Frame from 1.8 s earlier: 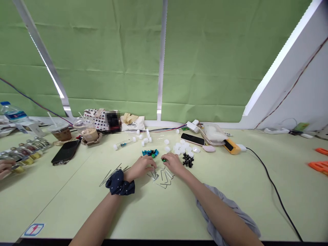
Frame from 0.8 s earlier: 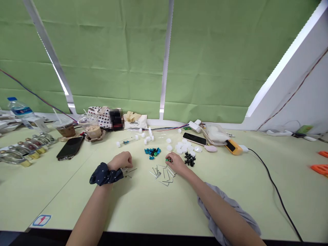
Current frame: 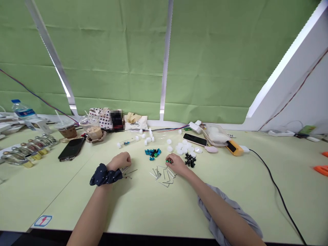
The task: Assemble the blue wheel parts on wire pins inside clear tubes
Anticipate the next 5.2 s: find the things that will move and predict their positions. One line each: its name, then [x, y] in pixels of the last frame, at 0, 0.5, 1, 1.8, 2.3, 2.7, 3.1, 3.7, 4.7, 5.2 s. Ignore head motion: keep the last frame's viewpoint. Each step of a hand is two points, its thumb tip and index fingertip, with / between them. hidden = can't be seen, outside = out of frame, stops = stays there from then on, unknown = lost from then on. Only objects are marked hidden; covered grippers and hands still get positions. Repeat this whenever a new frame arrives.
green wheel part: [170, 161] [169, 160] [166, 159] [161, 162] [161, 162] [160, 161] [158, 161] [151, 159] stops
straight wire pin: hidden [131, 160] [148, 161] [158, 158] [159, 159] [159, 159] [158, 157] [150, 153] stops
left hand: [128, 164]/[129, 164] [134, 160]/[135, 159] [148, 160]/[150, 159] [159, 157]/[160, 160] [160, 158]/[161, 162] [162, 159]/[164, 159] [159, 157]/[161, 158] [152, 154]/[155, 155] stops
right hand: [168, 163]/[166, 162] [168, 163]/[166, 162] [165, 162]/[165, 160] [161, 165]/[162, 161] [161, 165]/[162, 162] [162, 163]/[164, 159] [162, 162]/[163, 159] [162, 166]/[163, 167] [167, 173]/[160, 175] [166, 173]/[160, 175]

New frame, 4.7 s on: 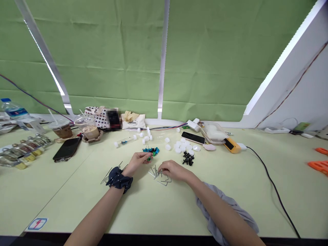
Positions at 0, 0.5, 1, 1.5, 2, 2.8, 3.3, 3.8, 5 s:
green wheel part: [149, 159] [149, 159] [149, 159] [149, 160] [149, 160] [156, 162] stops
straight wire pin: [149, 154] [149, 154] [149, 154] [149, 154] [149, 154] [156, 158] stops
small metal hex key: hidden hidden hidden [160, 172] [160, 172] [160, 159] stops
left hand: [151, 155]/[153, 155] [151, 155]/[154, 155] [151, 155]/[154, 156] [151, 155]/[154, 157] [152, 155]/[154, 157] [155, 162]/[160, 157] [157, 163]/[160, 160] [157, 163]/[159, 160] [158, 162]/[160, 157]
right hand: [165, 172]/[158, 174] [164, 172]/[158, 174] [164, 172]/[159, 174] [164, 172]/[159, 174] [164, 171]/[160, 175] [165, 160]/[160, 160] [164, 161]/[159, 161] [163, 161]/[160, 162] [165, 158]/[163, 160]

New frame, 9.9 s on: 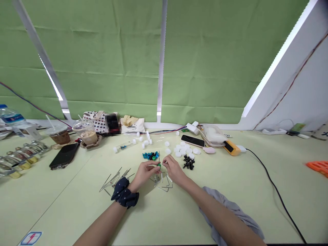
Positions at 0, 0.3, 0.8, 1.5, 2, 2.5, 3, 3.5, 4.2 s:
green wheel part: [159, 165] [159, 166] [158, 164] [154, 163] [153, 159] [154, 160] [155, 161] [157, 162] [158, 163]
straight wire pin: [159, 160] [160, 160] [158, 159] [153, 158] [151, 158] [152, 160] [152, 160] [154, 161] [154, 163]
small metal hex key: [162, 164] [162, 164] [163, 162] [164, 162] [166, 170] [166, 170] hidden hidden hidden
left hand: [160, 168]/[161, 165] [160, 169]/[161, 165] [159, 167]/[160, 163] [155, 162]/[156, 161] [151, 159]/[154, 156] [152, 159]/[154, 158] [153, 161]/[154, 158] [155, 163]/[156, 160] [156, 165]/[155, 162]
right hand: [165, 163]/[163, 165] [165, 163]/[164, 166] [166, 161]/[163, 164] [167, 163]/[164, 165] [172, 166]/[171, 167] [188, 166]/[183, 166] [185, 167]/[181, 167] [164, 166]/[163, 163] [163, 165]/[162, 160]

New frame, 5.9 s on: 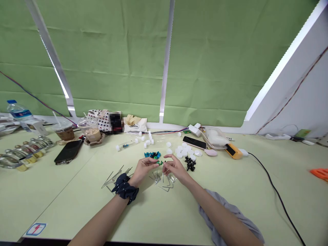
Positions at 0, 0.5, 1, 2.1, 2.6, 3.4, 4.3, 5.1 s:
black plastic wheel part: [162, 163] [162, 160] [162, 161] [163, 162] [162, 161] [161, 160] [160, 160] [156, 170]
left hand: [159, 165]/[157, 163] [157, 164]/[156, 161] [158, 164]/[157, 162] [157, 164]/[156, 161] [158, 164]/[156, 161] [157, 163]/[156, 161] [157, 163]/[155, 161] [162, 168]/[161, 168]
right hand: [165, 162]/[165, 159] [164, 164]/[164, 167] [164, 164]/[162, 166] [164, 165]/[161, 162] [165, 165]/[162, 161] [164, 168]/[161, 167] [164, 167]/[160, 166] [163, 167]/[160, 161]

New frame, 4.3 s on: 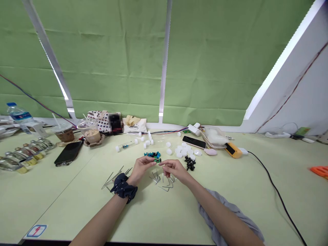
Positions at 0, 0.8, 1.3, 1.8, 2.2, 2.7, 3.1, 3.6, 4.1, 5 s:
green wheel part: [157, 160] [158, 169] [168, 159] [177, 150] [173, 151] [168, 156] [155, 153] [154, 154] [159, 158] [164, 160]
straight wire pin: [154, 161] [160, 165] [172, 156] [181, 149] [178, 150] [174, 154] [159, 150] [159, 152] [165, 156] [168, 157]
black plastic wheel part: [160, 160] [156, 170] [166, 160] [174, 149] [171, 153] [166, 157] [152, 154] [152, 155] [156, 159] [161, 161]
clear tube with white cap: [154, 141] [154, 141] [155, 141] [152, 145] [162, 155] [163, 156] [158, 151] [157, 152] [163, 157] [166, 158]
left hand: [156, 163]/[155, 161] [162, 168]/[161, 168] [147, 146]/[148, 142] [148, 149]/[147, 147] [155, 159]/[154, 157] [158, 161]/[156, 158] [150, 156]/[149, 154] [150, 157]/[149, 155] [153, 160]/[153, 158] [158, 165]/[157, 164]
right hand: [164, 167]/[159, 166] [162, 168]/[159, 161] [179, 151]/[174, 152] [191, 146]/[186, 146] [189, 146]/[183, 147] [181, 149]/[178, 151] [170, 159]/[171, 159] [166, 166]/[166, 168] [178, 152]/[175, 153] [180, 151]/[176, 148]

